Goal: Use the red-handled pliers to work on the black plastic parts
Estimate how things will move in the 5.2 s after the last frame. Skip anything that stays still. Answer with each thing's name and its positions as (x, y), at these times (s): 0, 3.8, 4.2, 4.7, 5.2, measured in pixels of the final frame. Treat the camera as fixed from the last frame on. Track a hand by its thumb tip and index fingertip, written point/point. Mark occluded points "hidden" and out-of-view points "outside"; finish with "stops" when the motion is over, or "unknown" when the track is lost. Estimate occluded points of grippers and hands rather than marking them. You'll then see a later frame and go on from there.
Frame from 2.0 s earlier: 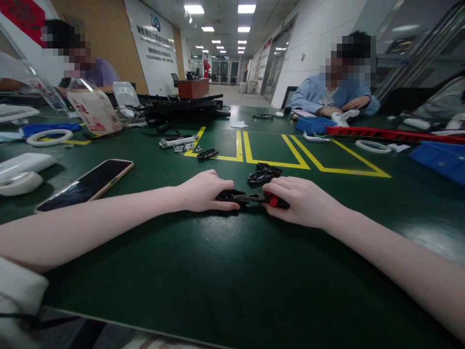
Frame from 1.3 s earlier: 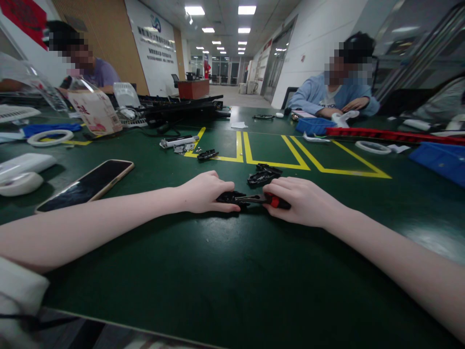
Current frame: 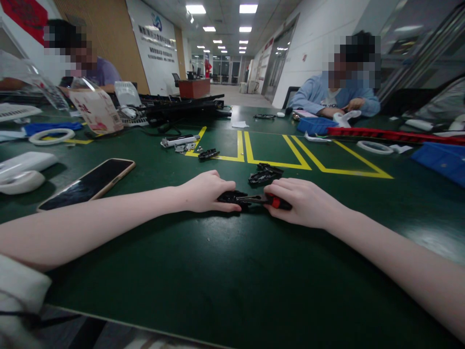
red-handled pliers: (272, 202) hidden (277, 194) (284, 189) (281, 201)
left hand: (239, 209)/(226, 197) (244, 218)/(238, 190) (242, 214)/(234, 191) (230, 198)/(235, 188) (242, 226)/(239, 193)

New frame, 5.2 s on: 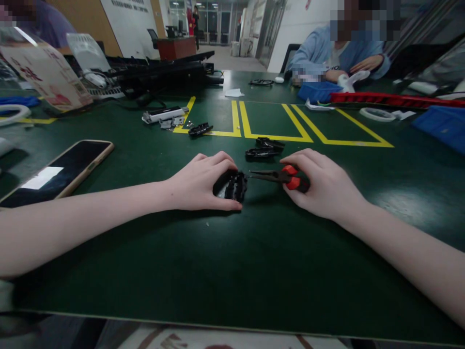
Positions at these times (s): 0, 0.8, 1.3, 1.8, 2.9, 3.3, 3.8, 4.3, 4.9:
red-handled pliers: (285, 177) (274, 187) stops
right hand: (287, 181)/(284, 170) (265, 193)/(263, 177) (259, 191)/(258, 175) (261, 192)/(263, 177) (264, 192)/(269, 183) stops

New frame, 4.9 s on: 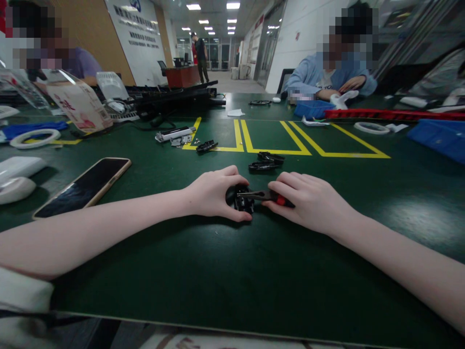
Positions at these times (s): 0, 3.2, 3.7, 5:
red-handled pliers: (275, 198) (293, 197) (288, 197) (283, 203)
left hand: (249, 217)/(248, 187) (245, 217)/(245, 177) (245, 219)/(244, 185) (249, 236)/(245, 191)
right hand: (266, 200)/(270, 192) (320, 183)/(310, 183) (295, 207)/(284, 179) (285, 215)/(280, 192)

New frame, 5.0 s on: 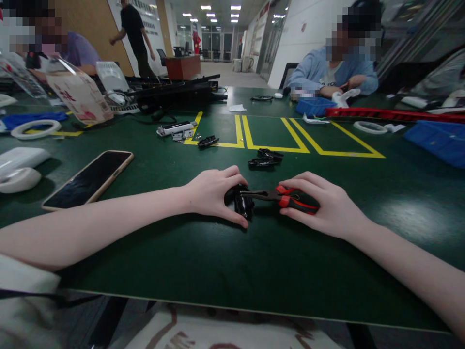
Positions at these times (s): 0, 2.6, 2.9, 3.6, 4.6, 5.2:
black plastic part: (243, 203) (242, 199) (242, 199) (238, 197) (237, 191) (239, 191)
left hand: (247, 228)/(245, 186) (245, 218)/(248, 182) (243, 215)/(248, 183) (244, 215)/(248, 181) (242, 209)/(246, 174) (248, 215)/(248, 176)

